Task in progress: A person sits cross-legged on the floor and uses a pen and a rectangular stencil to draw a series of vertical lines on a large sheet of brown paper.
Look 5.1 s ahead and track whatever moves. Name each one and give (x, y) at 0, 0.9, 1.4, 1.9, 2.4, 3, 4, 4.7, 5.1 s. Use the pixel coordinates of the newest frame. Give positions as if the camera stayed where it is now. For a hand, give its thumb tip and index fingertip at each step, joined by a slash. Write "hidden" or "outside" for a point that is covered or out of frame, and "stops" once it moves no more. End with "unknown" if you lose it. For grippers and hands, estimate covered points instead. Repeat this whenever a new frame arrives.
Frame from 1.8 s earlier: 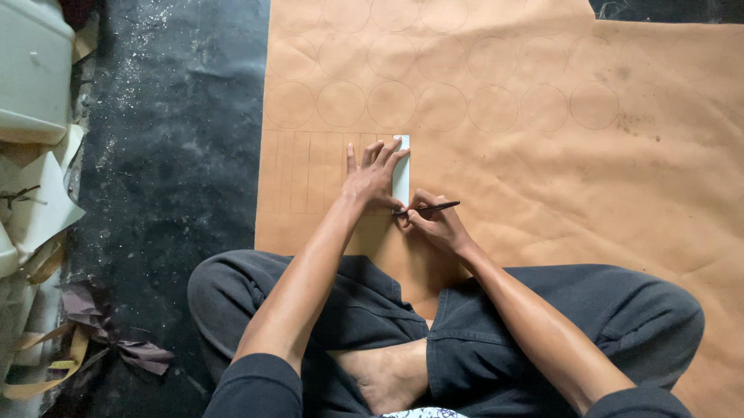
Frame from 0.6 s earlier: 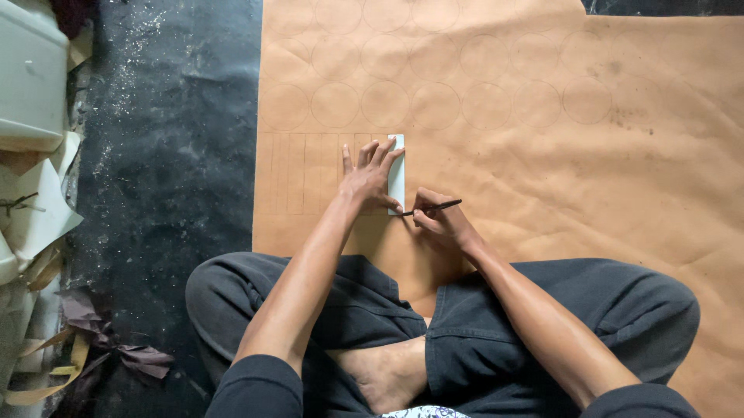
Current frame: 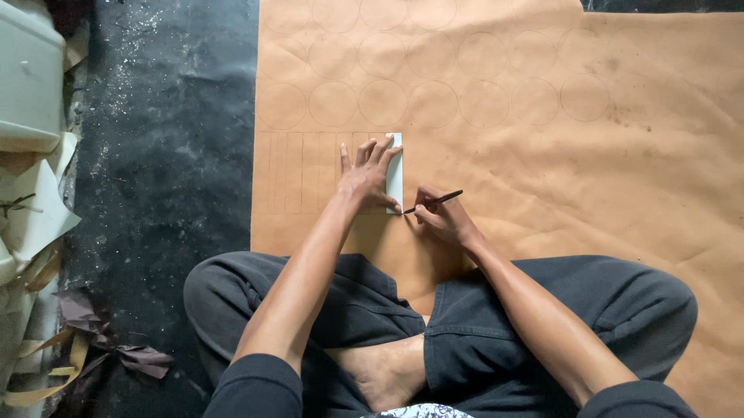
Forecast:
black pen: (434, 202) (431, 139) (417, 148) (413, 171) (417, 205) (422, 215) (425, 149) (418, 148) (418, 155)
right hand: (415, 209)/(416, 212) (414, 137)/(414, 137) (404, 143)/(406, 145) (400, 168)/(405, 171) (403, 203)/(408, 204) (408, 214)/(412, 215) (409, 147)/(410, 143) (404, 142)/(403, 140) (405, 151)/(404, 151)

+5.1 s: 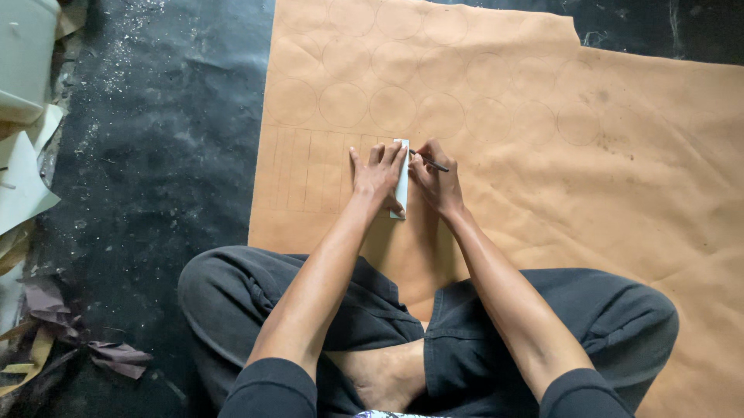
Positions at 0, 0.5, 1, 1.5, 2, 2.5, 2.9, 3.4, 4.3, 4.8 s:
white rectangular stencil: (401, 179) (402, 178) (403, 178) (404, 178) (409, 182) (419, 181) stops
black pen: (430, 161) (429, 208) (429, 225) (439, 221) (423, 197) (433, 199) stops
left hand: (400, 213)/(406, 148) (403, 216)/(405, 148) (405, 216)/(406, 149) (407, 217)/(408, 147) (408, 217)/(414, 160) (379, 172)/(363, 144) (378, 174)/(365, 143) (377, 173)/(364, 143) (411, 184)/(415, 152) (413, 211)/(416, 162)
right hand: (418, 157)/(417, 157) (416, 207)/(417, 206) (417, 225)/(419, 225) (422, 218)/(421, 216) (410, 206)/(408, 184) (419, 207)/(417, 186) stops

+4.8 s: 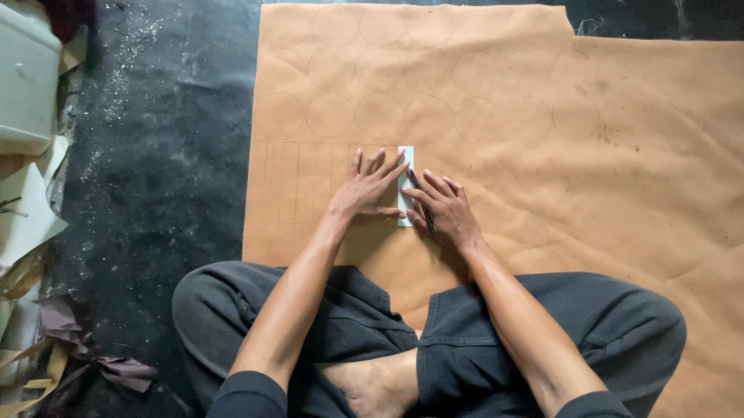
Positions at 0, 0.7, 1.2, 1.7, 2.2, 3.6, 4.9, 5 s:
black pen: (422, 202) (421, 201) (422, 202) (422, 202) (442, 177) (429, 124) (436, 124) (436, 125)
right hand: (408, 212)/(404, 193) (409, 211)/(405, 190) (408, 211)/(406, 191) (410, 211)/(406, 191) (433, 170)/(419, 162) (406, 137)/(410, 137) (415, 137)/(418, 138) (416, 137)/(419, 138)

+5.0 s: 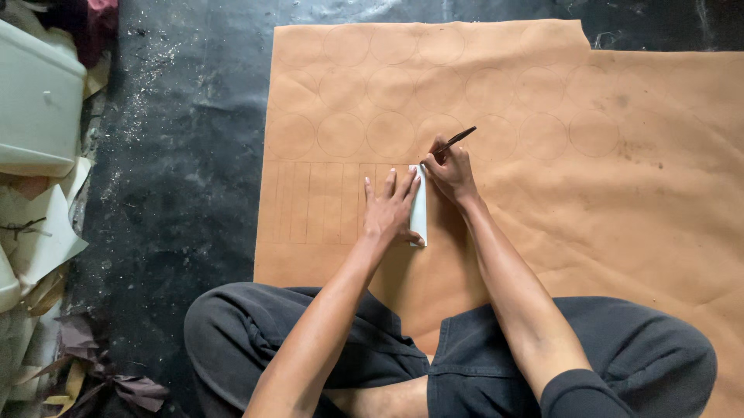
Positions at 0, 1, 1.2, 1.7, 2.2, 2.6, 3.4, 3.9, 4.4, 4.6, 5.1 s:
black pen: (448, 144) (455, 221) (450, 229) (453, 226) (449, 229) (447, 231) (451, 231) (455, 229) (462, 215) (475, 179) (458, 175)
right hand: (427, 156)/(430, 157) (428, 236)/(425, 231) (426, 240)/(424, 236) (428, 238)/(427, 236) (427, 241)/(425, 237) (422, 241)/(422, 238) (427, 243)/(427, 238) (434, 241)/(435, 238) (438, 226)/(439, 225) (450, 178)/(451, 172) (440, 169)/(441, 167)

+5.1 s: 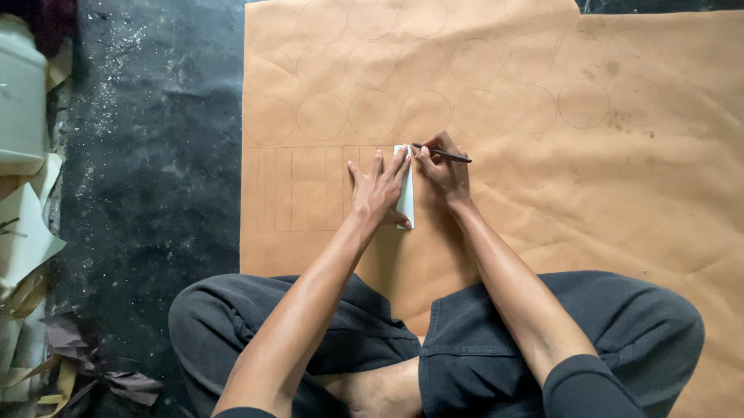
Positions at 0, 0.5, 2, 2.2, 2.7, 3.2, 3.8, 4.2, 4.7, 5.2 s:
white rectangular stencil: (405, 187) (405, 187) (406, 186) (405, 186) (404, 188) (404, 188) (402, 189) (424, 223) (423, 224) (422, 188)
black pen: (443, 153) (439, 157) (436, 208) (438, 220) (439, 225) (439, 226) (493, 208) (483, 214) (440, 225) (440, 193)
left hand: (408, 227)/(408, 159) (408, 227)/(409, 158) (410, 226)/(408, 157) (409, 225)/(409, 157) (409, 227)/(407, 159) (409, 227)/(408, 158) (406, 229)/(403, 160) (429, 272)/(443, 213) (416, 356)/(422, 325) (411, 355)/(424, 325)
right hand: (425, 149)/(425, 146) (421, 151)/(423, 149) (418, 205)/(421, 206) (418, 219)/(420, 219) (420, 228)/(424, 228) (421, 229)/(425, 230) (466, 205)/(464, 204) (466, 198)/(453, 186) (428, 247)/(417, 210) (422, 218)/(414, 183)

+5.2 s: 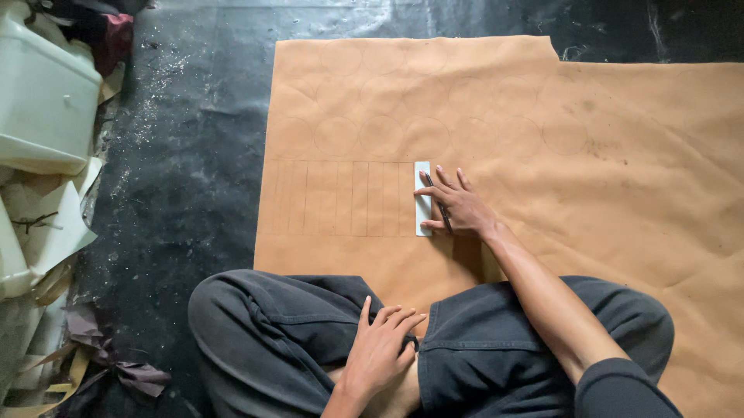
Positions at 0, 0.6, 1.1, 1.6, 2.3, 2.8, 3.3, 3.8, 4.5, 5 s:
black pen: (439, 203) (439, 206) (440, 206) (439, 205) (439, 205) (439, 205) (438, 204) (439, 205) (440, 204) (464, 154)
left hand: (411, 344)/(423, 318) (417, 343)/(424, 316) (417, 345)/(425, 317) (417, 344)/(424, 317) (417, 344)/(424, 318) (413, 266)/(411, 246) (423, 226)/(423, 184) (423, 229)/(424, 186) stops
right hand: (423, 225)/(416, 194) (422, 227)/(418, 196) (422, 227)/(419, 196) (423, 227)/(419, 196) (424, 227)/(419, 196) (419, 229)/(419, 197) (422, 229)/(424, 195) (421, 226)/(427, 195) (425, 224)/(423, 188) (452, 149)/(452, 134)

